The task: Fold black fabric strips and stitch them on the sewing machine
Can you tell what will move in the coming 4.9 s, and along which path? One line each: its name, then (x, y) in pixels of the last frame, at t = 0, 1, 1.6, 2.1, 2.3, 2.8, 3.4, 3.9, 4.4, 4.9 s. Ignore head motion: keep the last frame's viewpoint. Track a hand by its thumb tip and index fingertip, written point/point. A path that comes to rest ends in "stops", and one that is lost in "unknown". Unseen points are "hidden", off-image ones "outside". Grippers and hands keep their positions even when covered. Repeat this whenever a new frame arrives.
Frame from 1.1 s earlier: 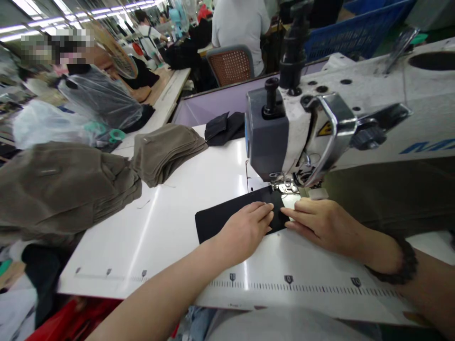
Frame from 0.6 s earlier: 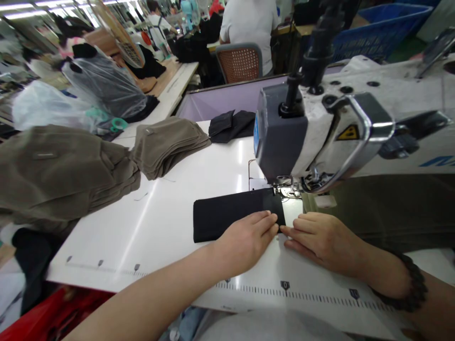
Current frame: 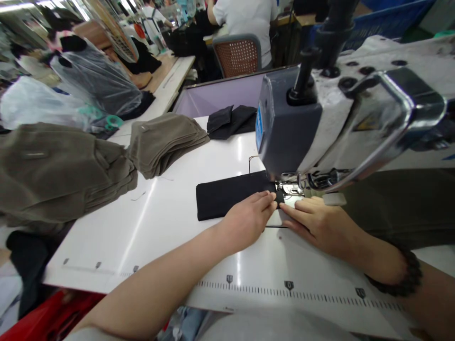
folded black fabric piece: (236, 193) (232, 177) (237, 151) (261, 222) (260, 202) (261, 184) (259, 181) (259, 177) (258, 181) (253, 162)
left hand: (270, 217)/(277, 205) (270, 193)/(271, 193) (223, 170)/(230, 154) (253, 230)/(258, 211) (276, 241)/(273, 215) (275, 210)/(273, 190) (274, 207)/(274, 190) (273, 205)/(273, 188) (274, 221)/(277, 210) (274, 198)/(274, 195)
right hand: (285, 221)/(281, 209) (284, 215)/(280, 201) (286, 215)/(281, 203) (291, 220)/(284, 213) (290, 230)/(283, 222) (289, 217)/(282, 206) (289, 215)/(281, 204) (288, 214)/(281, 201) (288, 223)/(283, 215) (286, 212)/(280, 200)

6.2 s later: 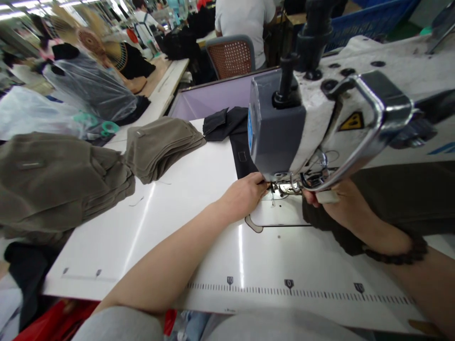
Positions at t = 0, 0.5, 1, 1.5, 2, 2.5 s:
folded black fabric piece: (243, 156) (240, 162) (231, 184) (231, 208) (237, 211) (236, 200)
left hand: (270, 190)/(267, 192) (267, 194)/(266, 192) (266, 206)/(262, 201) (280, 227)/(274, 216) (276, 237)/(281, 226) (273, 222)/(278, 213)
right hand: (310, 178)/(313, 204) (315, 172)/(320, 201) (299, 191)/(300, 203) (288, 218)/(279, 207) (289, 235)/(285, 229) (286, 227)/(282, 218)

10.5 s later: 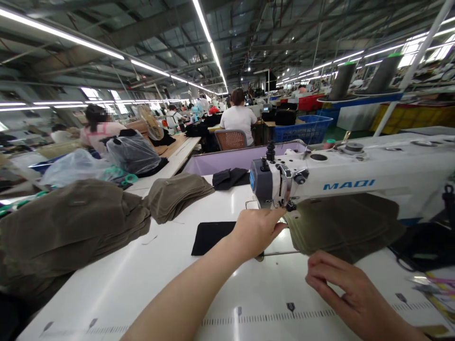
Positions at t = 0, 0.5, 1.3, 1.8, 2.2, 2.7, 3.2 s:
pink-handled thread snips: (437, 292) (437, 292) (437, 292) (437, 292) (437, 292) (443, 283) (438, 285)
sewing thread: (269, 240) (274, 253) (273, 242) (281, 241) (305, 270) (301, 264) (302, 265)
left hand: (283, 225)/(282, 217) (270, 253)/(267, 256) (268, 241)/(272, 244) (271, 238)/(280, 236) (288, 255)/(288, 255) (285, 252)/(288, 253) (288, 257)/(288, 258)
right hand: (311, 281)/(308, 290) (292, 252)/(280, 248) (274, 231)/(267, 220) (288, 253)/(280, 239) (329, 285)/(323, 273) outside/(443, 268) (454, 299)/(438, 286)

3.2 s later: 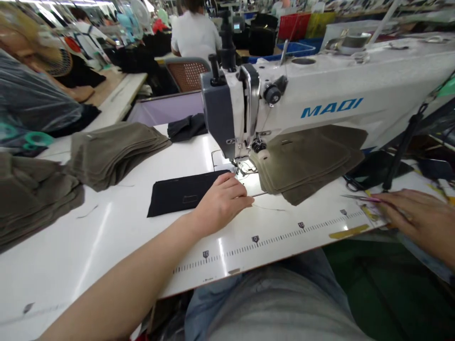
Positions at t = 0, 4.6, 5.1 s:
left hand: (253, 202)/(253, 203) (229, 167)/(233, 165) (228, 167)/(233, 167)

